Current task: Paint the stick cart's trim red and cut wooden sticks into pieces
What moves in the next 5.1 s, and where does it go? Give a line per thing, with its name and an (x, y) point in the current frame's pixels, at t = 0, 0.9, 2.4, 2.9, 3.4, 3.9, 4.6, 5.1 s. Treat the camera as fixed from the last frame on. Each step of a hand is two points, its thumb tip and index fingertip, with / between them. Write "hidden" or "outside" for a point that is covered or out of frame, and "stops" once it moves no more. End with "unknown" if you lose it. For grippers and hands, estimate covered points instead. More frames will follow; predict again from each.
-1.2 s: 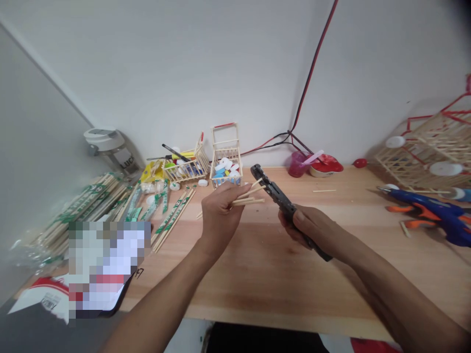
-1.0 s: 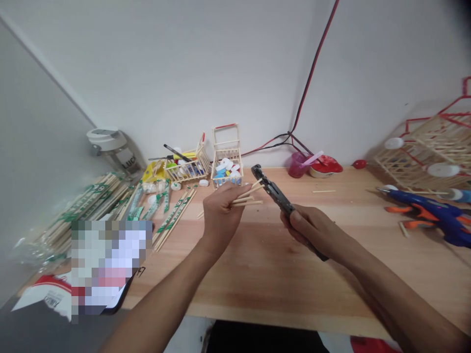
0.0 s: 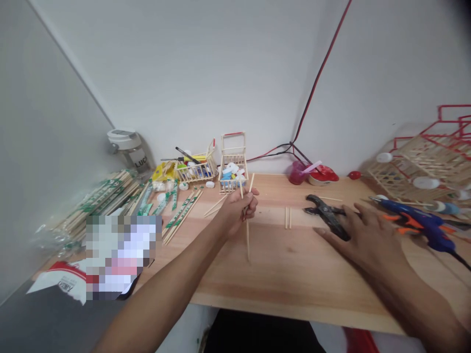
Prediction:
bunch of wooden sticks: (247, 208) (263, 200) (269, 205) (265, 206) (260, 211) stops
left hand: (258, 194)/(256, 195) (270, 204)/(273, 196) (277, 210)/(281, 212) (271, 207)/(275, 211) (268, 202)/(266, 211) (272, 206)/(270, 216) (268, 207)/(270, 215) (268, 207)/(270, 213)
right hand: (321, 226)/(337, 209) (261, 218)/(262, 224) (268, 214)/(268, 218) (263, 213)/(265, 216) (267, 205)/(262, 189) (270, 203)/(261, 194) (272, 206)/(260, 196) (279, 202)/(262, 186)

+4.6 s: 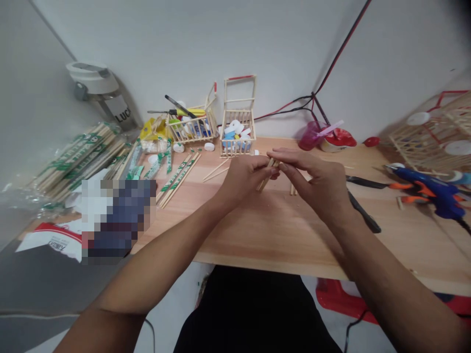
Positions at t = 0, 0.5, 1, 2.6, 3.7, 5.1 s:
bunch of wooden sticks: (266, 174) (268, 174) (267, 176) (262, 171) (260, 166) hidden
left hand: (279, 170)/(280, 178) (280, 169)/(280, 176) (282, 170)/(278, 182) (274, 156)/(271, 159) (274, 153)/(271, 155) (260, 158)/(259, 153)
right hand: (285, 167)/(272, 156) (299, 161)/(279, 141) (286, 169)/(268, 153) unknown

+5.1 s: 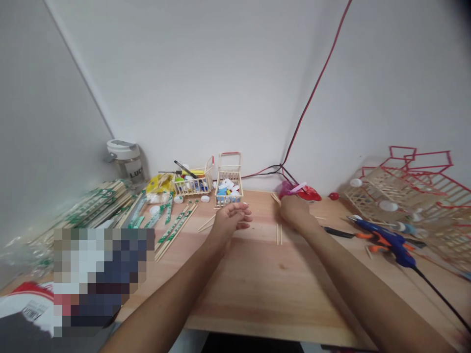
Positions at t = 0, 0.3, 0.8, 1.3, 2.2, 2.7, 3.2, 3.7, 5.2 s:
short wooden stick: (277, 233) (277, 233) (265, 231) (260, 227) (257, 223) (238, 213) hidden hidden hidden
short wooden stick: (281, 233) (281, 233) (267, 231) (262, 227) (261, 229) (247, 176) (246, 176) (243, 176) hidden
left hand: (248, 213)/(247, 208) (246, 215)/(248, 211) (250, 222)/(253, 220) (262, 223)/(260, 224) (262, 221)/(257, 228) (241, 203)/(242, 210) (225, 193)/(226, 194) (218, 191)/(219, 194) (215, 191)/(217, 195)

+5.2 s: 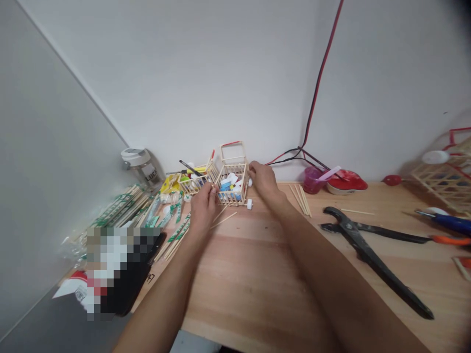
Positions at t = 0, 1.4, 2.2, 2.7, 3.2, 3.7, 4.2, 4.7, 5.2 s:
short wooden stick: hidden hidden hidden hidden (177, 181) (174, 184) (223, 218) (230, 220) (231, 219)
short wooden stick: hidden hidden (250, 176) (239, 166) (231, 200) (224, 231) stops
long wooden stick: (224, 220) (224, 220) (224, 220) (224, 220) (224, 220) (223, 216) (274, 163) (254, 167) (253, 167)
left hand: (216, 189)/(220, 193) (212, 187)/(217, 191) (212, 189)/(218, 192) (210, 183)/(214, 186) (178, 174)/(185, 180) (175, 174)/(182, 183) (230, 217)/(219, 226) (229, 228)/(223, 229) (229, 228)/(225, 229)
right hand: (250, 171)/(248, 172) (253, 171)/(249, 174) (252, 174)/(250, 179) (241, 165)/(241, 169) (225, 217)/(224, 218) (227, 231)/(225, 235) (264, 171)/(263, 175) (251, 168)/(250, 172) (251, 167)/(250, 170)

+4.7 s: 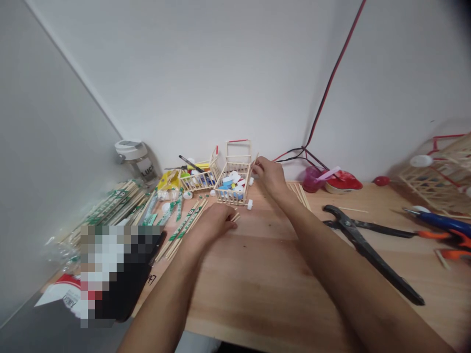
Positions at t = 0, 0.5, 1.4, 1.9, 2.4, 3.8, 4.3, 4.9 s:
long wooden stick: (255, 165) (253, 165) (251, 167) (251, 166) (252, 167) (247, 199) (238, 177) (249, 165)
left hand: (234, 225)/(228, 227) (234, 225)/(229, 226) (233, 225)/(230, 224) (233, 218)/(229, 220) (234, 208)/(232, 211) (245, 194)/(245, 193) (238, 171)/(234, 173) (252, 155)/(255, 156)
right hand: (255, 165)/(254, 169) (255, 165)/(253, 168) (253, 168)/(250, 164) (254, 167)/(249, 160) (254, 168)/(250, 160) (248, 210)/(244, 199) (266, 207)/(261, 212) (274, 224)/(271, 236)

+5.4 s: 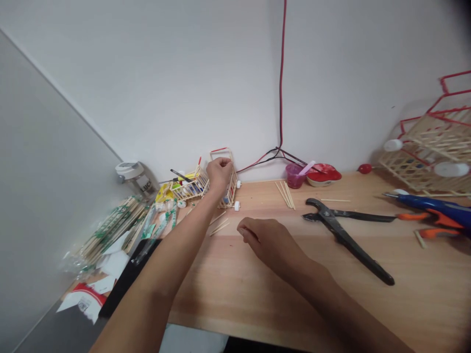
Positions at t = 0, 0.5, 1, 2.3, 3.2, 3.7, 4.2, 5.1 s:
long wooden stick: (231, 171) (231, 171) (249, 188) (259, 211) (275, 199) (284, 197) (283, 203) (264, 219)
left hand: (230, 164)/(233, 162) (231, 164)/(232, 163) (247, 176)/(242, 178) (248, 234)/(248, 232) (175, 222)/(177, 218) (76, 234)/(77, 224) (40, 243)/(53, 234) (216, 194)/(211, 199)
right hand: (246, 229)/(248, 241) (244, 233)/(245, 244) (267, 198)/(262, 202) (273, 190)/(274, 191) (279, 188)/(287, 192) (288, 184)/(293, 190) (282, 185)/(289, 191) (267, 193)/(272, 198)

